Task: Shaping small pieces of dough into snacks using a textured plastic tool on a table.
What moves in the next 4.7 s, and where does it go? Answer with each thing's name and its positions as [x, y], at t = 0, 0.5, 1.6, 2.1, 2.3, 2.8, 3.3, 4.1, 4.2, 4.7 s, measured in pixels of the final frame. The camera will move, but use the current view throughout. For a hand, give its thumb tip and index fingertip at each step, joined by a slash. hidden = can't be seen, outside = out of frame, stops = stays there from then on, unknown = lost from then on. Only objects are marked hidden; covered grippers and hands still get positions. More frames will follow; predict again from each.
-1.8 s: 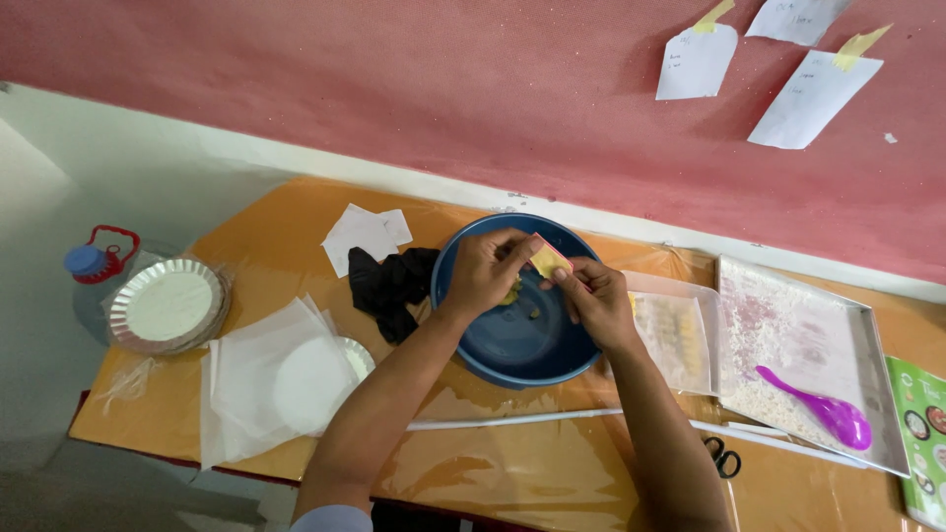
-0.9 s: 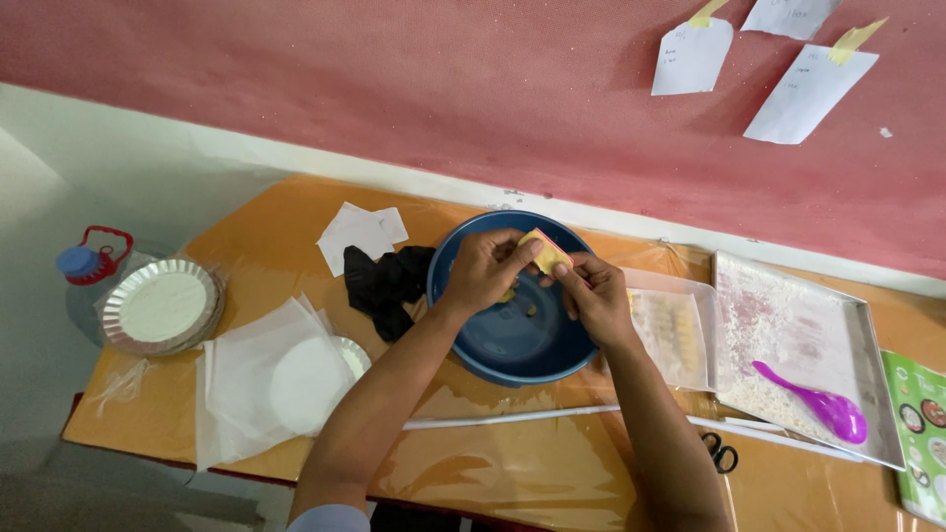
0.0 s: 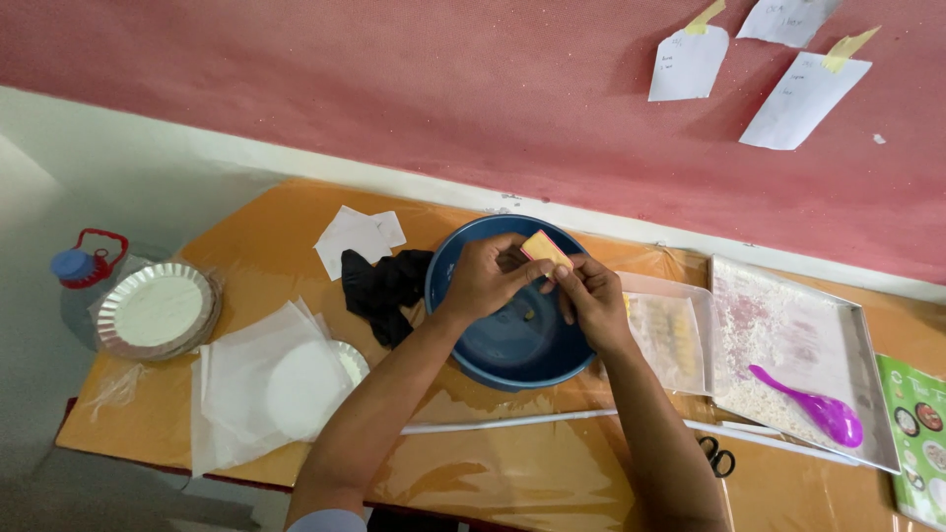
pink ridged plastic paddle: [547, 254] [533, 246] [533, 247] [531, 249] [529, 249] [524, 249] [528, 248] [531, 244] stops
small yellow dough piece: [545, 251] [529, 241] [529, 241] [526, 243] [523, 241] [518, 241] [522, 241] [527, 239] stops
left hand: [556, 263]/[544, 255] [534, 243]/[524, 241] [545, 245]/[536, 267] [536, 249]/[520, 282] [547, 254]/[525, 281] [544, 254]/[516, 281] [552, 258]/[535, 278] [553, 257]/[538, 264] [551, 253]/[535, 259] [545, 247]/[537, 251]
right hand: [560, 265]/[554, 267] [563, 267]/[544, 278] [560, 269]/[541, 280] [557, 271]/[538, 283] [555, 274]/[538, 285] [552, 274]/[533, 285] [553, 274]/[539, 286] [554, 271]/[539, 281] stops

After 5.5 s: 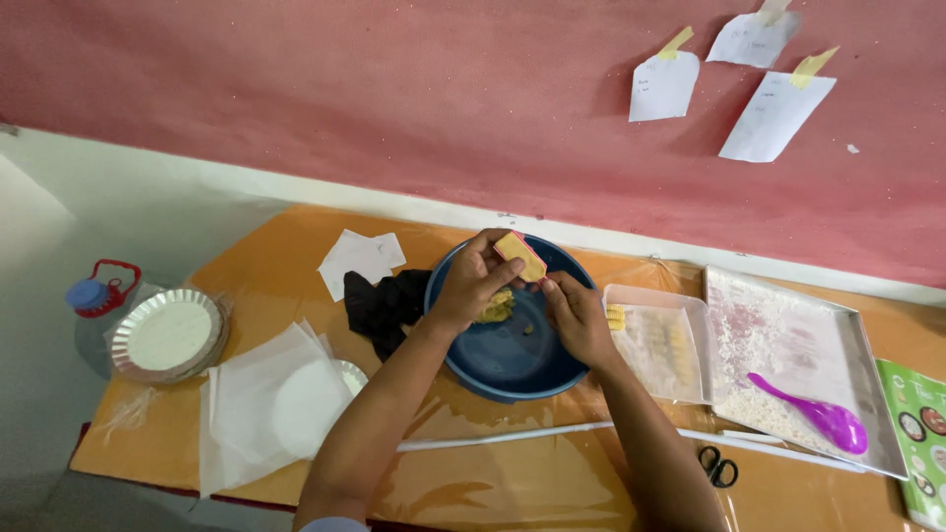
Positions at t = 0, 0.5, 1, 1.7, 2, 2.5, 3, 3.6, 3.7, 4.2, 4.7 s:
left hand: [524, 262]/[520, 238] [514, 250]/[507, 244] [510, 246]/[511, 247] [513, 250]/[510, 252] [507, 245]/[503, 254] [514, 247]/[514, 244] [525, 263]/[499, 219] [553, 282]/[481, 197] [552, 282]/[480, 197] [552, 290]/[481, 198] [538, 278]/[475, 198]

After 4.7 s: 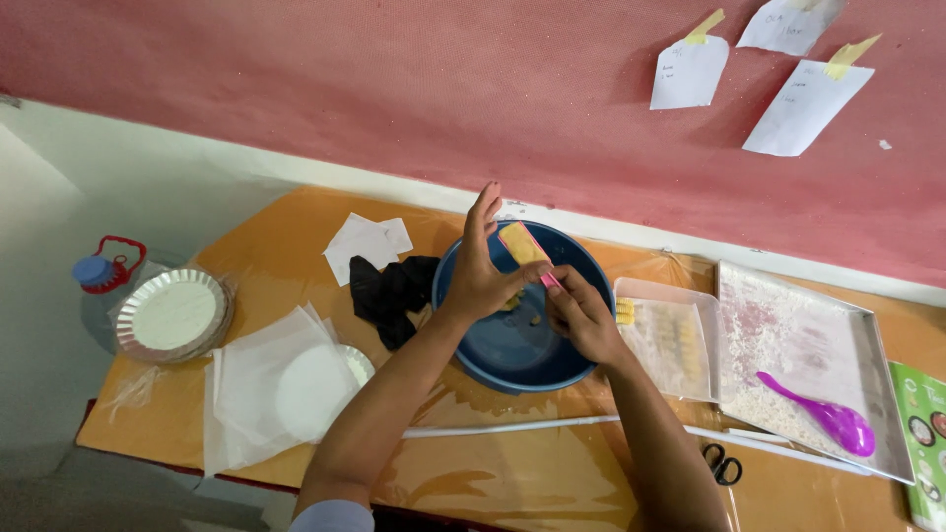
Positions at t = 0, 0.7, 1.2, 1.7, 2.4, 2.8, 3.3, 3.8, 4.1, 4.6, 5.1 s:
pink ridged plastic paddle: [532, 256] [526, 257] [526, 264] [527, 263] [555, 241] [539, 244] [552, 289] [548, 292] [545, 287] [548, 274] [554, 273]
small yellow dough piece: [520, 245] [513, 245] [507, 242] [510, 240] [548, 215] [546, 219] [571, 287] [571, 290] [573, 282] [580, 269] [608, 257]
left hand: [549, 270]/[488, 184] [545, 267]/[481, 188] [533, 250]/[476, 181] [535, 255]/[477, 182] [527, 241]/[514, 225] [538, 258]/[543, 255] [527, 301]/[538, 291] [524, 300]/[537, 288] [520, 297]/[530, 292] [522, 284]/[525, 292] [527, 290]/[527, 292]
right hand: [555, 286]/[538, 286] [550, 288]/[533, 288] [548, 290]/[529, 289] [549, 290]/[532, 286] [566, 276]/[551, 268] [537, 296]/[536, 281] [541, 309]/[595, 230] [546, 302]/[600, 227] [562, 294]/[611, 223] [583, 273]/[608, 246] [600, 268]/[622, 254]

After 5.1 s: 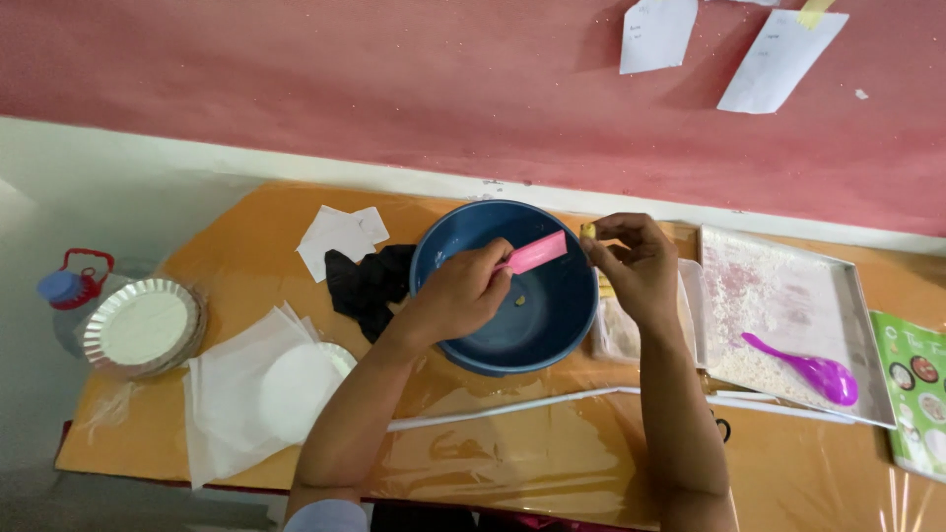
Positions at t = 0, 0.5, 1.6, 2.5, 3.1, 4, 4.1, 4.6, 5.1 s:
pink ridged plastic paddle: [534, 253] [524, 242] [521, 240] [491, 217] [497, 213] [514, 232] stops
small yellow dough piece: [588, 232] [626, 250] [610, 293] [608, 302] hidden hidden hidden hidden hidden
small yellow dough piece: hidden hidden hidden hidden hidden [520, 262] [518, 259] [550, 244] [540, 250]
left hand: [507, 272]/[508, 274] [497, 265]/[497, 270] [493, 263]/[494, 273] [463, 241]/[468, 239] [492, 244]/[480, 234] [519, 268]/[489, 266] [516, 270]/[486, 265] [498, 280]/[485, 267] [528, 269]/[522, 255]
right hand: [581, 244]/[602, 227] [623, 259]/[632, 233] [611, 308]/[611, 301] [616, 280]/[605, 270] [501, 279]/[497, 269] [519, 271]/[522, 257] [520, 266]/[524, 253] [546, 229]/[554, 223] [532, 252]/[542, 239]

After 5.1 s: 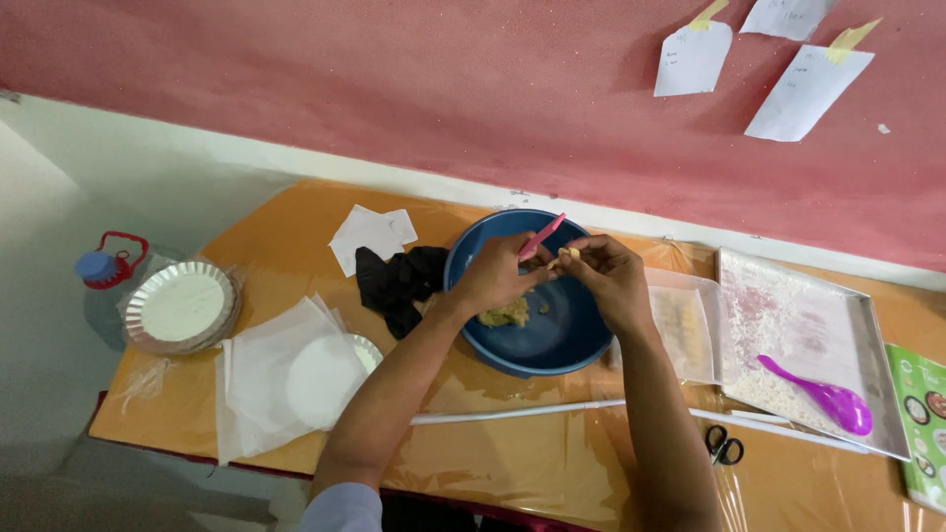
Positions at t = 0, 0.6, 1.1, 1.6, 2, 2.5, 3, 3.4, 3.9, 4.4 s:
pink ridged plastic paddle: [541, 235] [542, 241] [571, 247] [575, 248] [574, 245] [572, 245] [591, 256] stops
small yellow dough piece: [568, 257] [616, 245] [598, 252] [576, 257] [573, 253] [566, 254] [582, 264] [586, 265] [585, 268] [576, 269]
left hand: [555, 274]/[549, 261] [544, 280]/[532, 269] [559, 266]/[561, 262] [556, 272]/[567, 272] [554, 270]/[566, 267] [550, 273]/[563, 267] [563, 278]/[564, 269] [557, 289]/[562, 271] [554, 292]/[562, 273] [552, 286]/[559, 266]
right hand: [558, 259]/[569, 248] [616, 247]/[632, 238] [593, 256]/[606, 244] [578, 260]/[585, 257] [565, 264]/[569, 261] [566, 260]/[590, 251] [593, 256]/[577, 263] [576, 264]/[564, 277] [569, 270]/[564, 277] [585, 271]/[570, 267]

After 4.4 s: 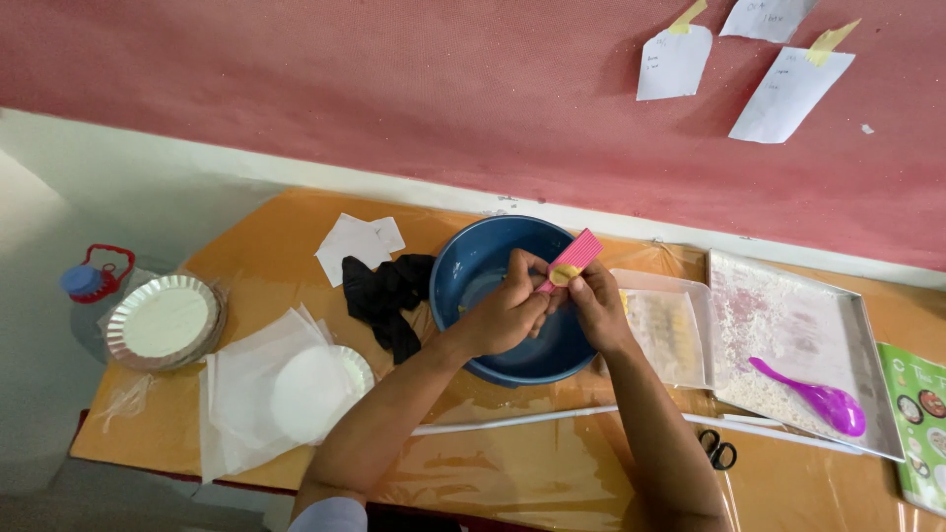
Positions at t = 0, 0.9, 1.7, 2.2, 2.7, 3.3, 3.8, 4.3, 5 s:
pink ridged plastic paddle: [573, 259] [586, 264] [580, 264] [581, 262] [580, 262] [577, 260] [584, 270] stops
small yellow dough piece: [563, 275] [584, 274] [569, 274] [571, 272] [567, 270] [564, 270] [577, 281] stops
left hand: [539, 292]/[545, 272] [552, 296]/[557, 280] [559, 270]/[557, 278] [552, 267]/[555, 281] [562, 270]/[554, 289] [560, 272]/[555, 288] [552, 296]/[556, 298] stops
right hand: [572, 276]/[557, 272] [568, 270]/[561, 287] [558, 281]/[549, 283] [563, 280]/[557, 286] [578, 277]/[560, 285] [582, 266]/[565, 289] [561, 278]/[560, 288] [566, 273]/[562, 297] [562, 275]/[561, 301]

